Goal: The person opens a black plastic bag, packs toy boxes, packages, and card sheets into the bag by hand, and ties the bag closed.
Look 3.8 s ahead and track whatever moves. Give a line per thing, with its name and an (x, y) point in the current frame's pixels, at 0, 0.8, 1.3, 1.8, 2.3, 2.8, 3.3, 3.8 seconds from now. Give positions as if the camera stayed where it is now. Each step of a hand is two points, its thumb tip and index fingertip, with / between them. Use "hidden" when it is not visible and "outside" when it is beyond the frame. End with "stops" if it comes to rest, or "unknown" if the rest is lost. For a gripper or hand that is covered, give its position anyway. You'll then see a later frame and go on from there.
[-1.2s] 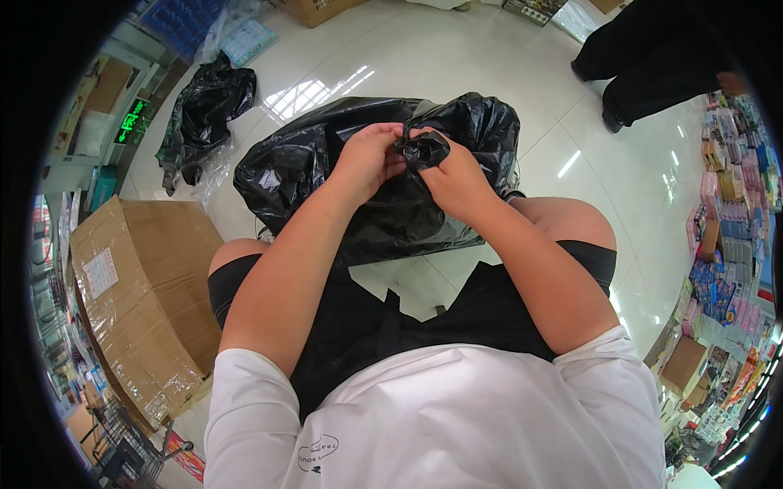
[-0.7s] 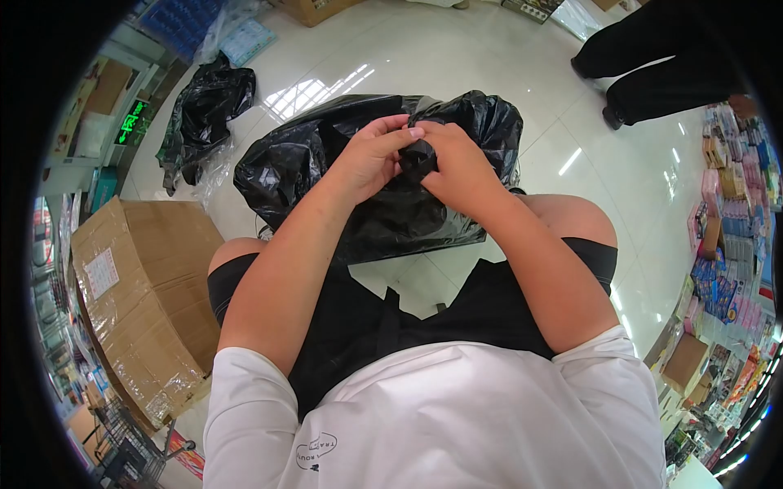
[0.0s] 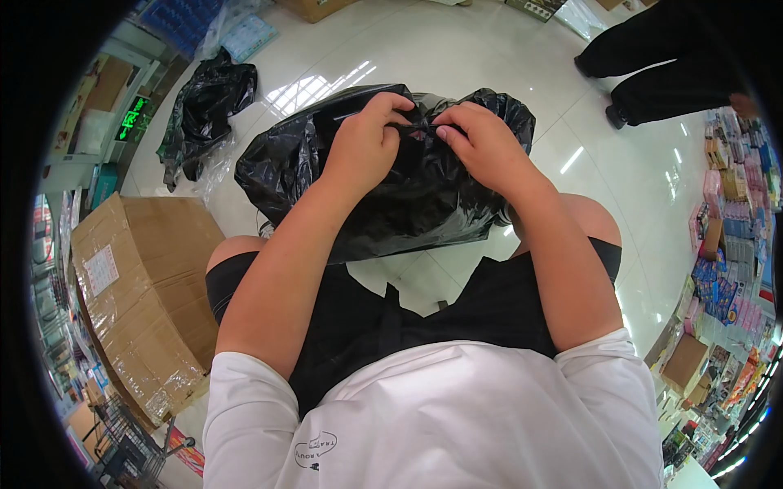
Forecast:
left hand: (387, 127)/(406, 104) (403, 142)/(390, 150) (367, 107)/(366, 130) (382, 106)/(397, 91) (416, 134)/(413, 115) (419, 144)/(414, 126) (425, 143)/(422, 128) (415, 137)/(405, 125)
right hand: (443, 127)/(443, 124) (471, 111)/(479, 112) (444, 90)/(438, 103) (418, 125)/(407, 113) (419, 125)/(420, 130) (427, 129)/(427, 114) (436, 141)/(436, 125) (428, 138)/(428, 125)

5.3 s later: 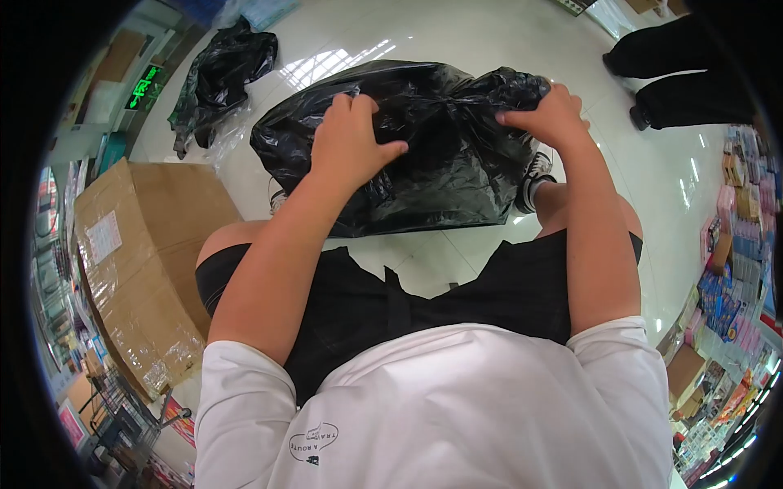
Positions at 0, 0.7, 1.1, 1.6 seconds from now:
left hand: (396, 138)/(373, 112) (365, 201)/(335, 163) (365, 191)/(344, 184) (199, 116)/(202, 100)
right hand: (502, 114)/(536, 100) (505, 145)/(516, 144) (588, 79)/(579, 78) (594, 93)/(563, 75)

